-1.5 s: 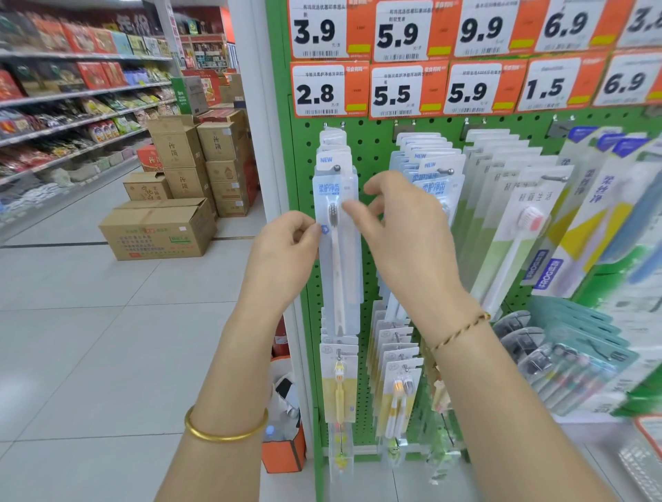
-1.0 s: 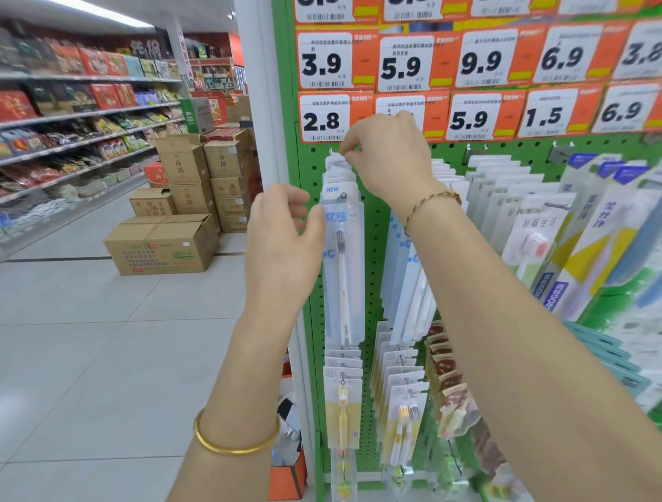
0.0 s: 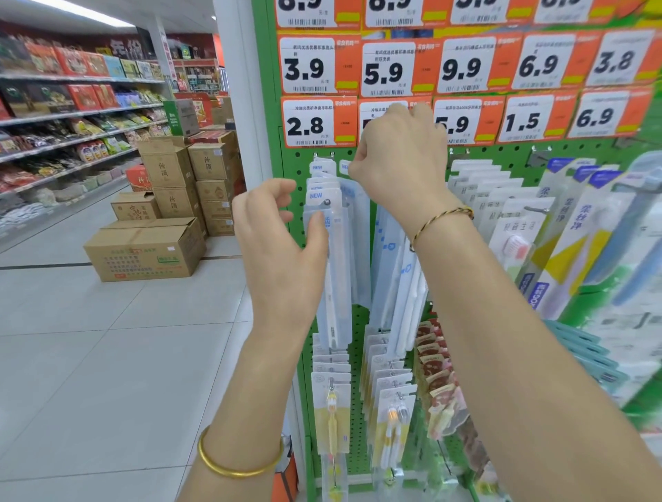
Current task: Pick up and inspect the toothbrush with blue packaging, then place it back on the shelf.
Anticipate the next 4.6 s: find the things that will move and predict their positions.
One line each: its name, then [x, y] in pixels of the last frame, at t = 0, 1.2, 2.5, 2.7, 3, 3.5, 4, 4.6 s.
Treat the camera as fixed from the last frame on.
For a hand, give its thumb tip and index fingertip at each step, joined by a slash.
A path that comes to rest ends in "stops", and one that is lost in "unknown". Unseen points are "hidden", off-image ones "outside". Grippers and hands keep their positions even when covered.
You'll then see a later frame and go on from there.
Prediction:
single toothbrush in light blue pack: [357, 233] [501, 446] [526, 470] [534, 466] [526, 445] [499, 477] [505, 479] [431, 369]
left hand: [314, 212]/[291, 181] [463, 365]/[456, 353] outside/[487, 465] outside/[485, 449] outside/[496, 456] [482, 422]/[468, 407] [451, 362]/[470, 368] [381, 286]/[393, 289]
right hand: [362, 147]/[367, 147] [488, 341]/[480, 333] [529, 429]/[542, 463] [532, 427]/[530, 454] [519, 424]/[509, 432] [492, 455]/[497, 464] [482, 463]/[486, 453] [381, 374]/[409, 346]

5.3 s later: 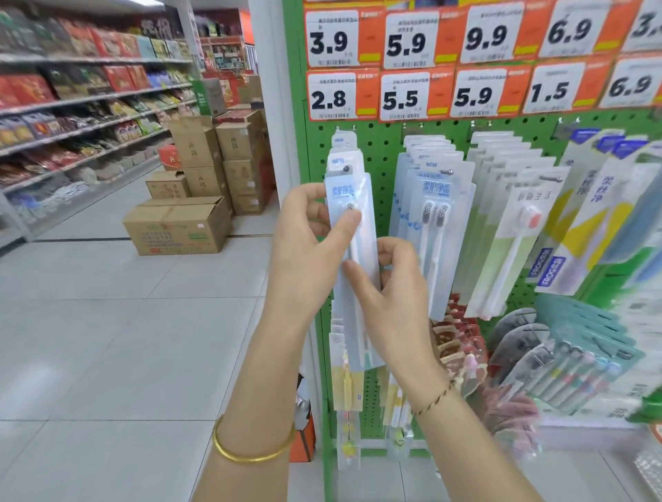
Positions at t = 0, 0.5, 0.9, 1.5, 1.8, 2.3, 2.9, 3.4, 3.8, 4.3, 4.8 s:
single toothbrush in light blue pack: [355, 259] [350, 247] [347, 236] stops
single toothbrush in light blue pack, green tip: hidden hidden hidden hidden hidden [363, 204] [384, 202] [434, 268] [471, 378] [485, 405] [505, 405]
left hand: [355, 207]/[340, 187] [348, 204]/[335, 187] [345, 205]/[337, 189] [342, 176]/[314, 148] [337, 172]/[308, 141] [342, 175]/[310, 142] [369, 199]/[346, 166] [425, 240]/[405, 217] [473, 321]/[465, 330] [485, 351]/[479, 343] [526, 472]/[501, 388]
right hand: [346, 256]/[366, 243] [343, 247]/[364, 238] [357, 237]/[374, 214] [366, 117]/[351, 120] [357, 128]/[347, 130] [379, 126]/[374, 123] [420, 109]/[416, 123] [465, 186]/[461, 191] [508, 288]/[498, 288] [489, 373]/[506, 400] [516, 373]/[524, 397]

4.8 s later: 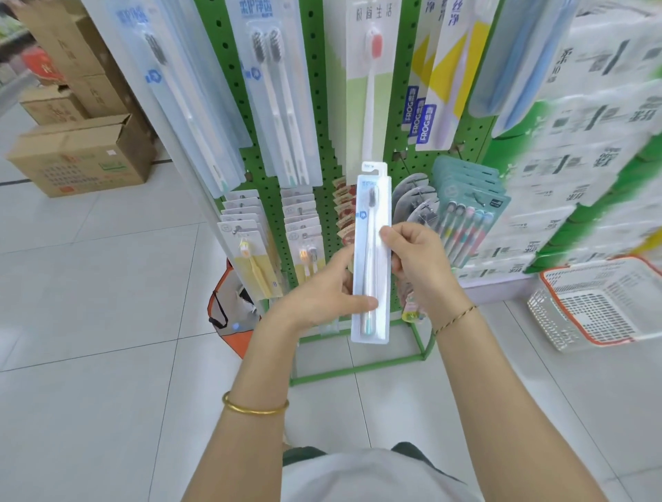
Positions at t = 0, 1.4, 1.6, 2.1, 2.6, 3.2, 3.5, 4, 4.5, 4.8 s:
single toothbrush in light blue pack, green tip: [371, 255] [367, 260] [359, 271] [357, 279] [359, 269] [373, 241] [364, 237] [296, 200] [153, 108] [131, 91]
left hand: [380, 303]/[371, 242] [364, 270]/[365, 282] [347, 210]/[354, 221] [337, 179]/[332, 215] [360, 223]/[349, 205] [368, 327]/[366, 279] [368, 310]/[345, 234] [295, 280]/[308, 233] [142, 70]/[148, 61] [114, 39]/[121, 47]
right hand: [383, 226]/[386, 245] [378, 245]/[374, 240] [366, 255]/[360, 250] [360, 260]/[364, 260] [365, 245]/[364, 245] [387, 220]/[387, 224] [372, 224]/[378, 230] [297, 199]/[303, 188] [168, 103]/[185, 95] [144, 81]/[170, 79]

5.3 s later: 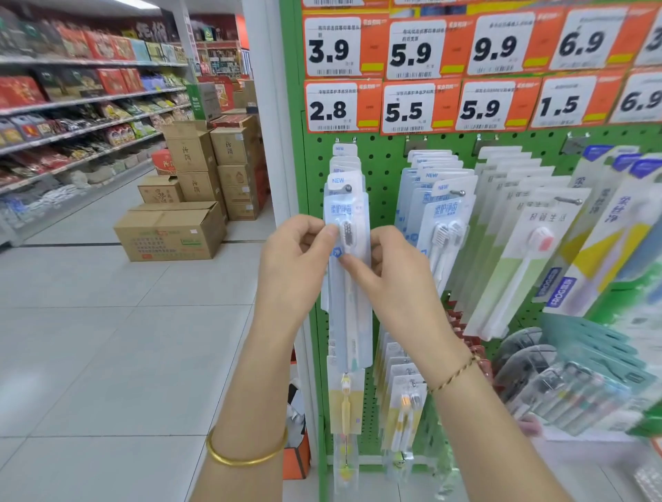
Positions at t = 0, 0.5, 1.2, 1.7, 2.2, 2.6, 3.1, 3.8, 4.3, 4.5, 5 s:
single toothbrush in light blue pack, green tip: [350, 271] [340, 260] stops
single toothbrush in light blue pack, blue tip: hidden hidden hidden [370, 219] [406, 253] [477, 394] [498, 444] [510, 464] [530, 454] [537, 453] [560, 448]
left hand: [328, 223]/[336, 234] [327, 218]/[335, 229] [319, 217]/[320, 211] [320, 217]/[312, 195] [370, 243]/[369, 223] [482, 341]/[478, 322] [478, 348]/[482, 378] [493, 368]/[491, 380] [546, 476]/[536, 439] outside/[539, 462] outside/[529, 437]
right hand: [337, 251]/[361, 252] [390, 146]/[366, 138] [360, 138]/[365, 143] [389, 127]/[390, 128] [432, 153]/[453, 176] [498, 293]/[504, 309] [499, 418]/[509, 439] [517, 430]/[521, 453] [543, 425]/[536, 442] [552, 425]/[553, 444] [571, 429]/[579, 457]

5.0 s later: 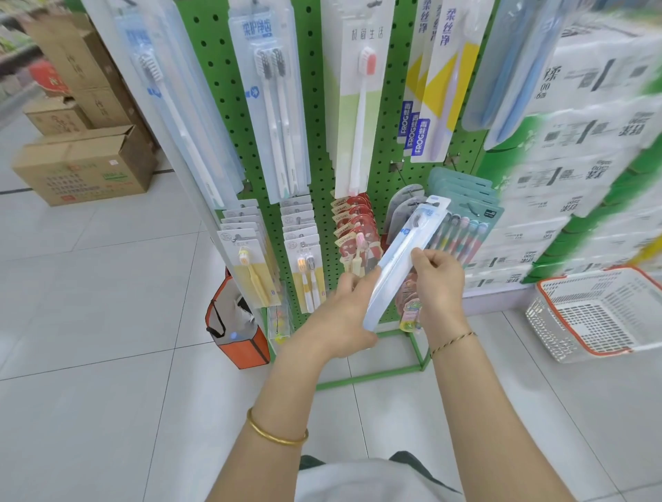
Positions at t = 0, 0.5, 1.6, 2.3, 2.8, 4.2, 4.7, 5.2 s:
single toothbrush in light blue pack, blue tip: [403, 264] [399, 256] [353, 275] [276, 208] [198, 134] [197, 106] [189, 116] [189, 116]
left hand: [378, 337]/[382, 261] [370, 315]/[383, 297] [329, 191]/[341, 206] [216, 143]/[241, 140] [144, 78]/[142, 57] [159, 87]/[142, 72] [154, 97]/[147, 82] [197, 96]/[189, 72]
right hand: [416, 251]/[414, 266] [411, 248]/[408, 244] [361, 265]/[360, 261] [247, 219]/[269, 195] [146, 123]/[200, 119] [155, 95]/[203, 110] [159, 114]/[210, 109] [246, 120]/[280, 100]

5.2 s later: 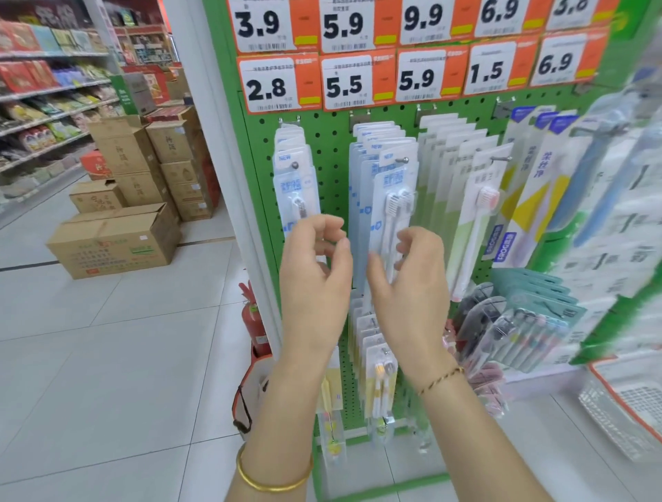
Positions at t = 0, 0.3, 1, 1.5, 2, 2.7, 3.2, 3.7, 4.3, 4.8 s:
twin toothbrush pack, light blue: [392, 228] [392, 228] [407, 241] [488, 329] [527, 427] [516, 415] [543, 409] [558, 392] [537, 397] [520, 409]
left hand: [343, 238]/[348, 223] [357, 250]/[365, 232] [361, 239]/[371, 224] [466, 293]/[491, 321] [511, 347]/[510, 365] [546, 414]/[514, 380] [563, 491]/[507, 389] [560, 470]/[529, 395] [534, 441]/[544, 431] [503, 374]/[505, 399]
right hand: [372, 250]/[402, 231] [360, 238]/[423, 210] [374, 249]/[423, 241] [462, 347]/[487, 315] [528, 397]/[563, 428] [531, 385]/[531, 406] [553, 385]/[576, 410] [570, 373]/[562, 392] [543, 385]/[553, 404] [534, 397]/[542, 410]

